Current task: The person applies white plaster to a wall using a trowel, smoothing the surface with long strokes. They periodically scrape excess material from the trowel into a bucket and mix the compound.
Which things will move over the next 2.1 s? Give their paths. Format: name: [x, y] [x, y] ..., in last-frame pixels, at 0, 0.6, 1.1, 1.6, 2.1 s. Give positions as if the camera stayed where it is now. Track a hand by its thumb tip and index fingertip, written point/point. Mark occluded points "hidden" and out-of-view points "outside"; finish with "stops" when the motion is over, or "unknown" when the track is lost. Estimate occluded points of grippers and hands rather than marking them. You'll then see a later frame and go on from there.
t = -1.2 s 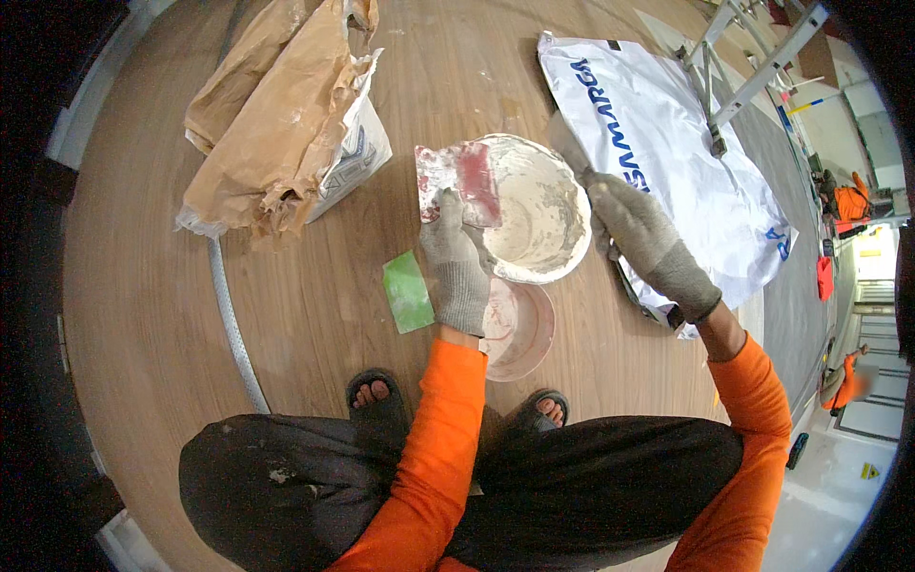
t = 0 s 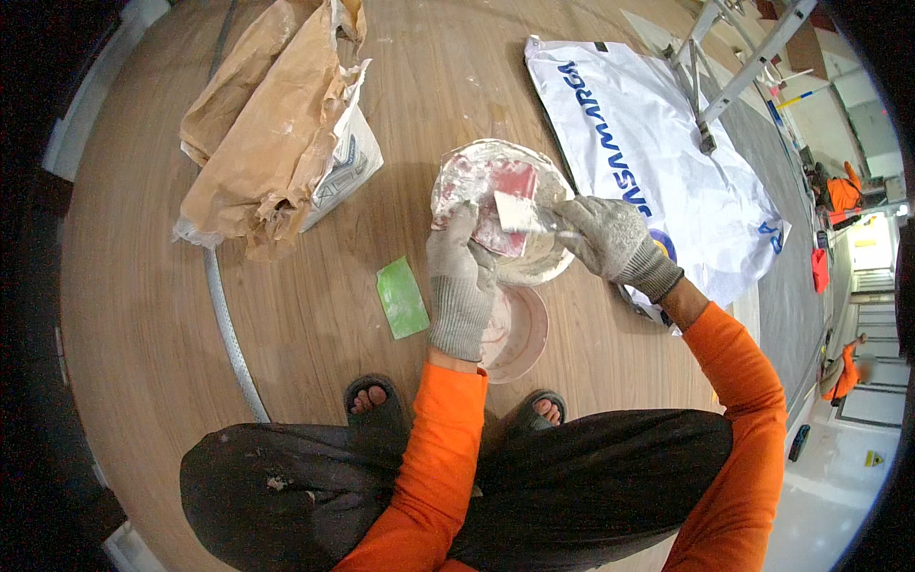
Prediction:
red plaster-covered scraper plate: [485, 203] [499, 203] [509, 188] [461, 194] [512, 229]
metal putty knife: [543, 219] [584, 167] [582, 164] [540, 231] [566, 194]
left hand: [465, 198]/[471, 197] [485, 214]/[487, 206] [483, 224]/[492, 188] [470, 208]/[474, 195] [500, 245]/[509, 228]
right hand: [566, 222]/[563, 197] [590, 162]/[565, 188] [558, 187]/[555, 199] [562, 250]/[559, 221] [584, 213]/[578, 195]

